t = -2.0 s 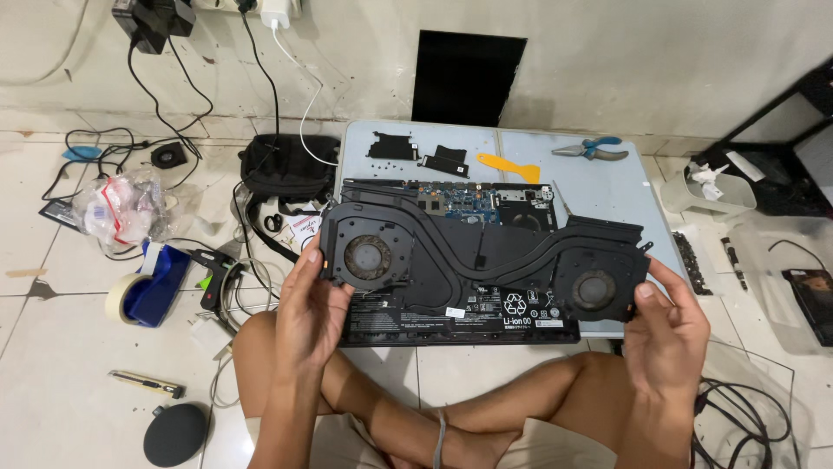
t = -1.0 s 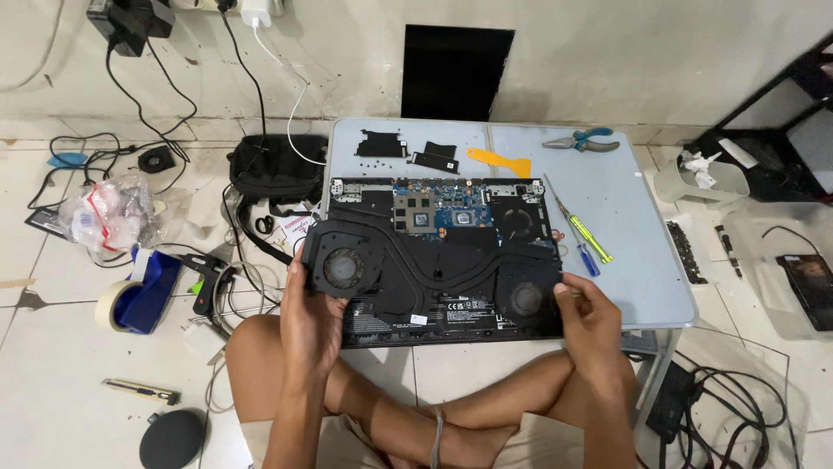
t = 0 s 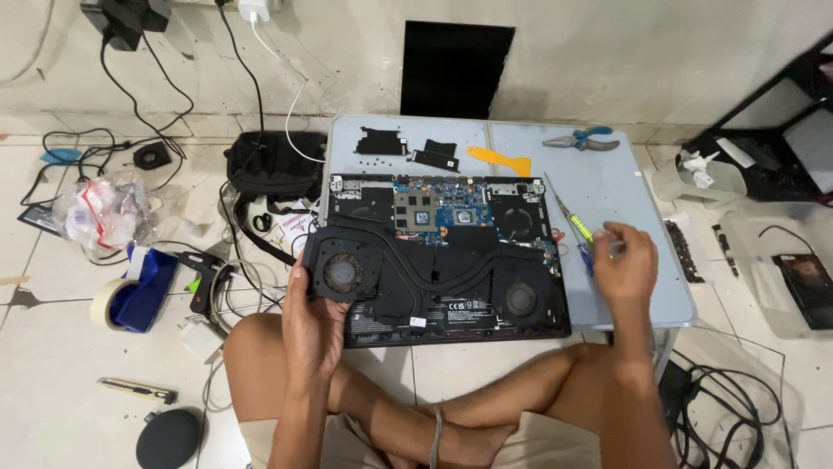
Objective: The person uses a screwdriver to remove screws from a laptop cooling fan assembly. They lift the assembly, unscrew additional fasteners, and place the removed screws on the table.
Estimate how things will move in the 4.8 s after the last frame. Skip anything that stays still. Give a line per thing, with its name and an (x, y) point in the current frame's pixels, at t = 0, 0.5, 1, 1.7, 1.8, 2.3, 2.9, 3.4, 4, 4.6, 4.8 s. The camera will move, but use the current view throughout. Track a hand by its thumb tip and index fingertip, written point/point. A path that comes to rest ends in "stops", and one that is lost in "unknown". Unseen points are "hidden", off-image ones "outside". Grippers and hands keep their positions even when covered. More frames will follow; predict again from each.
black dual-fan laptop cooling assembly: (431, 275) (431, 277) (431, 277) (429, 279) (429, 278) (427, 278) (426, 280) (401, 284) (395, 283) stops
lime green precision screwdriver: (582, 231) (592, 220) (590, 226) (589, 220) (589, 219) (597, 218) (430, 247) (341, 251) (332, 255) stops
right hand: (599, 240)/(608, 233) (603, 236)/(606, 240) (584, 229)/(587, 234) (580, 224)/(581, 236) (581, 226)/(582, 236) (600, 225)/(589, 221) (444, 261)/(439, 238) (361, 257)/(351, 246) (347, 263)/(346, 254) stops

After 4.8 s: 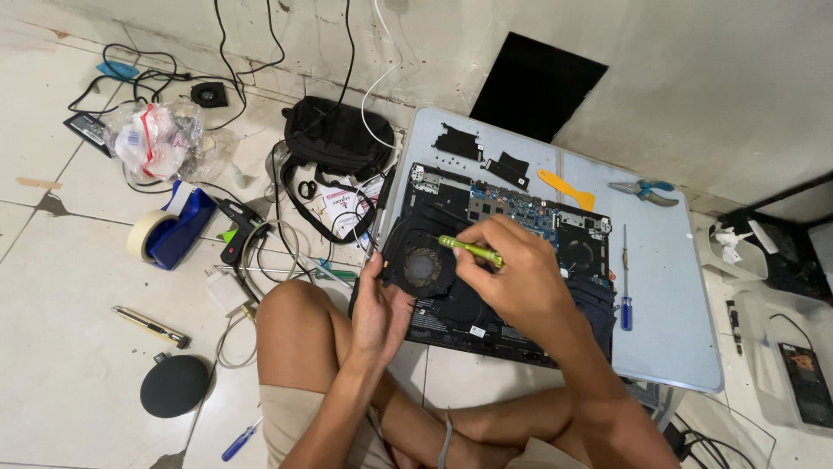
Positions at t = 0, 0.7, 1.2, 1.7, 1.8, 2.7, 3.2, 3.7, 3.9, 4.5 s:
black dual-fan laptop cooling assembly: (479, 289) (493, 290) stops
lime green precision screwdriver: (469, 249) (454, 230) (438, 232) (441, 232) (442, 230) (455, 218) (449, 224) (459, 213) (458, 217) (476, 212)
right hand: (461, 256)/(458, 249) (449, 236)/(465, 241) (446, 220)/(453, 225) (452, 224)/(446, 222) (452, 229)/(442, 218) (451, 229)/(442, 209) (452, 218)/(446, 210) (448, 232)/(444, 205) (454, 230)/(440, 207) (482, 206)/(469, 205)

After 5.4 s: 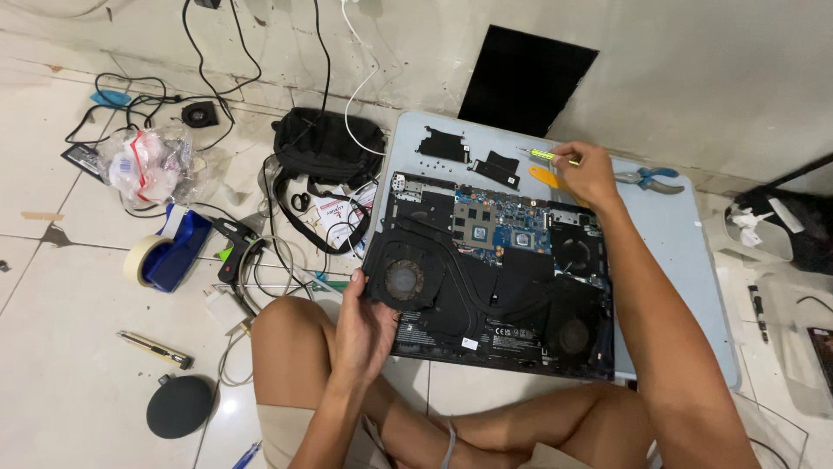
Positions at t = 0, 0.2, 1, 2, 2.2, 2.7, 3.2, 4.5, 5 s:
lime green precision screwdriver: (549, 158) (547, 160) hidden (548, 163) (548, 163) (541, 164) (555, 152) (424, 319) (400, 321)
right hand: (553, 160)/(550, 150) (555, 168)/(549, 161) (521, 157)/(518, 160) (411, 132)/(410, 136) (457, 127)/(447, 124) (544, 178)/(544, 170) (574, 163)/(564, 159) (433, 327)/(431, 319) (418, 326)/(413, 319)

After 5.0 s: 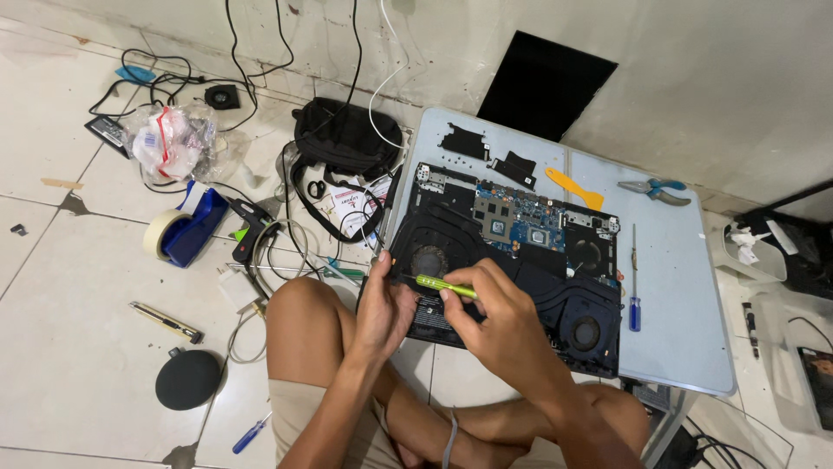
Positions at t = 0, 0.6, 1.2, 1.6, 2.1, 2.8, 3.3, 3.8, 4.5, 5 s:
lime green precision screwdriver: (445, 287) (432, 284) (400, 276) (394, 278) (396, 276) (399, 275) (400, 272) hidden hidden (454, 255)
left hand: (388, 259)/(426, 250) (390, 257)/(423, 244) (386, 252)/(416, 252) (385, 257)/(421, 261) (385, 258)/(422, 244) (395, 265)/(424, 246) (392, 263)/(422, 246) (377, 259)/(396, 272) (381, 266)/(409, 254) (392, 263)/(424, 240)
right hand: (450, 300)/(447, 293) (439, 297)/(439, 292) (420, 282)/(425, 282) (416, 283)/(410, 283) (418, 287)/(406, 281) (418, 285)/(416, 278) (418, 278)/(410, 270) (421, 274)/(417, 264) (423, 279)/(411, 278) (469, 273)/(453, 255)

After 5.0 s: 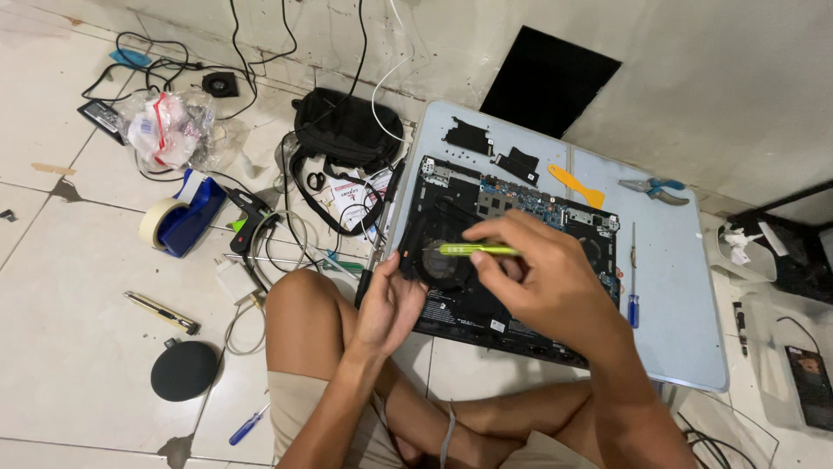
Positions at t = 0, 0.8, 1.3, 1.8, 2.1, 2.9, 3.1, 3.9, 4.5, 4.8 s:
lime green precision screwdriver: (472, 249) (511, 286) (565, 263) (541, 283) (538, 288) (488, 299) (465, 289) (457, 282) (450, 282) (435, 277)
left hand: (398, 257)/(430, 233) (426, 280)/(427, 277) (427, 282)/(436, 254) (426, 281)/(438, 249) (422, 279)/(439, 250) (425, 283)/(423, 277) stops
right hand: (481, 267)/(465, 249) (514, 299)/(509, 292) (569, 274)/(570, 263) (546, 298)/(548, 286) (543, 305)/(548, 290) (490, 315)/(493, 301) (469, 304)/(466, 292) (461, 298)/(457, 286) (457, 298)/(451, 286) (449, 296)/(443, 287)

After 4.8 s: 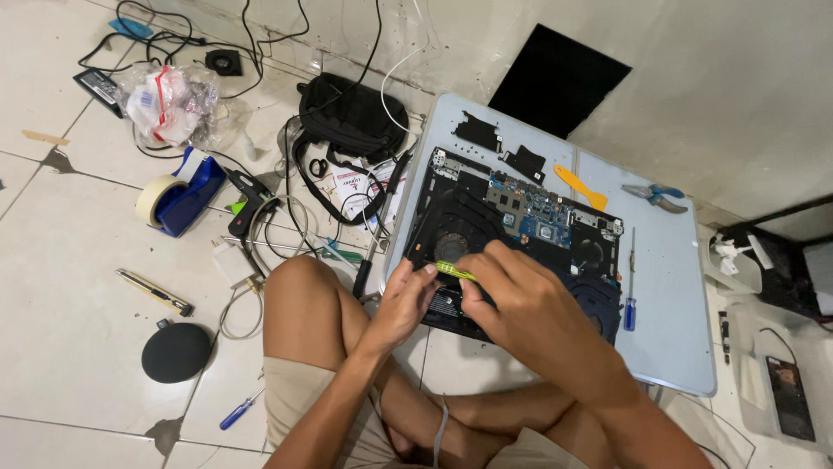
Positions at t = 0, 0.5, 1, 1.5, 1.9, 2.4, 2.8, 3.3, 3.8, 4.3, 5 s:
lime green precision screwdriver: (454, 271) (437, 266) (430, 263) (439, 262) (441, 259) (449, 258) (509, 247) (508, 275) (512, 277) (498, 265) (473, 262)
right hand: (467, 290)/(462, 281) (447, 283)/(466, 292) (445, 280)/(456, 289) (440, 285)/(454, 273) (450, 277)/(449, 269) (457, 274)/(453, 269) (510, 263)/(505, 245) (515, 286)/(506, 272) (518, 291)/(512, 275) (498, 276)/(496, 263) (475, 272)/(470, 265)

